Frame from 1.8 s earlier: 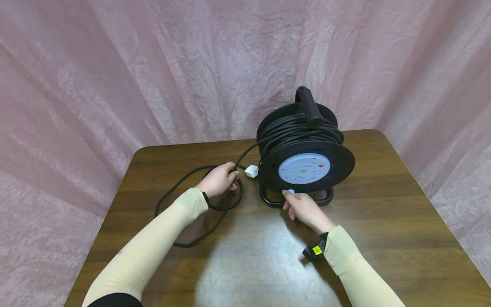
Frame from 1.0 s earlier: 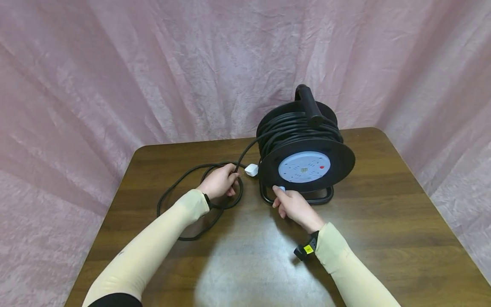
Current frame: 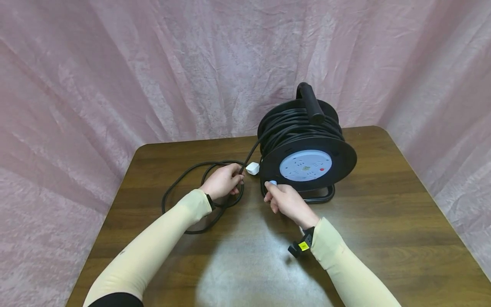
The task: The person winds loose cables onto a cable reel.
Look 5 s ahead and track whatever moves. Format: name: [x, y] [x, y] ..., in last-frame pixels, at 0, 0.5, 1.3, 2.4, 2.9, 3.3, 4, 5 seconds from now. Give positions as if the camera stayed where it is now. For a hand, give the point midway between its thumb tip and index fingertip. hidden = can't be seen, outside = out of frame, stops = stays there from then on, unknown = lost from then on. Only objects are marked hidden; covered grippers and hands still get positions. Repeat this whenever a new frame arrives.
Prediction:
black cable with white plug: [241, 172] [245, 175] [242, 175] [239, 175] [241, 174] [240, 174] [240, 175] [202, 176]
left hand: [241, 177] [246, 182] [242, 181] [240, 183] [241, 183] [240, 184] [240, 186] [193, 182]
right hand: [263, 192] [260, 189] [256, 181] [263, 171] [266, 169] [268, 167] [277, 163] [281, 162]

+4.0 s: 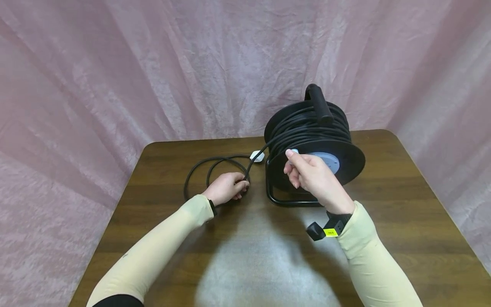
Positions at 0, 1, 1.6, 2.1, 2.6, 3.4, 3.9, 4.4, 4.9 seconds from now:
black cable with white plug: [246, 176] [209, 175] [207, 177] [207, 181] [207, 182] [207, 182] [211, 177] [213, 168] [218, 170]
left hand: [246, 186] [199, 181] [182, 188] [187, 190] [193, 189] [202, 186] [208, 180] [210, 170] [216, 173]
right hand: [284, 164] [288, 164] [287, 164] [296, 162] [306, 160] [324, 160] [338, 163] [344, 167] [347, 172]

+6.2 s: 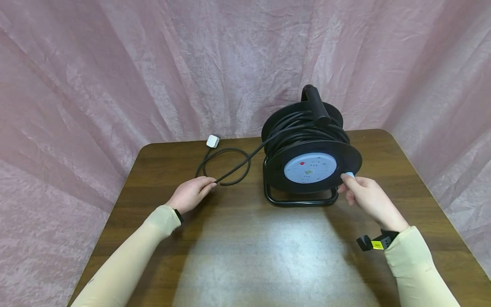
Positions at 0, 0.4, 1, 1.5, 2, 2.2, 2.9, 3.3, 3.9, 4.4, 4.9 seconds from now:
black cable with white plug: [217, 181] [218, 182] [220, 181] [220, 182] [219, 181] [221, 180] [226, 179] [229, 178] stops
left hand: [215, 185] [217, 188] [219, 187] [218, 187] [218, 185] [219, 184] [225, 182] stops
right hand: [339, 185] [333, 188] [325, 193] [317, 197] [311, 198] [309, 198] [299, 200] [294, 201] [287, 201] [281, 200] [274, 197]

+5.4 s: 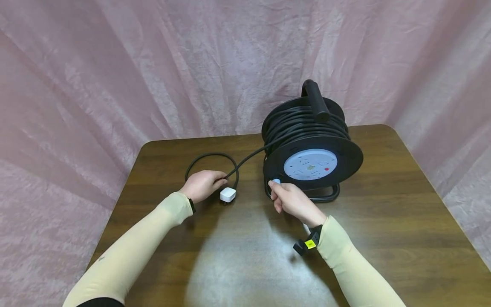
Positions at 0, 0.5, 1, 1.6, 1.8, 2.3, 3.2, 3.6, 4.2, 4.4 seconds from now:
right hand: [268, 192] [264, 187] [263, 184] [264, 179] [264, 178] [265, 176] [267, 174] [269, 172] [275, 167] [279, 165]

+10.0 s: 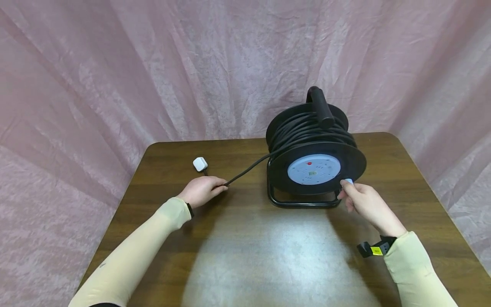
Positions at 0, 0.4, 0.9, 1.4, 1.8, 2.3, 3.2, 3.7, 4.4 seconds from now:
right hand: [338, 190] [333, 192] [327, 195] [321, 198] [318, 198] [313, 201] [301, 201] [298, 201] [293, 201]

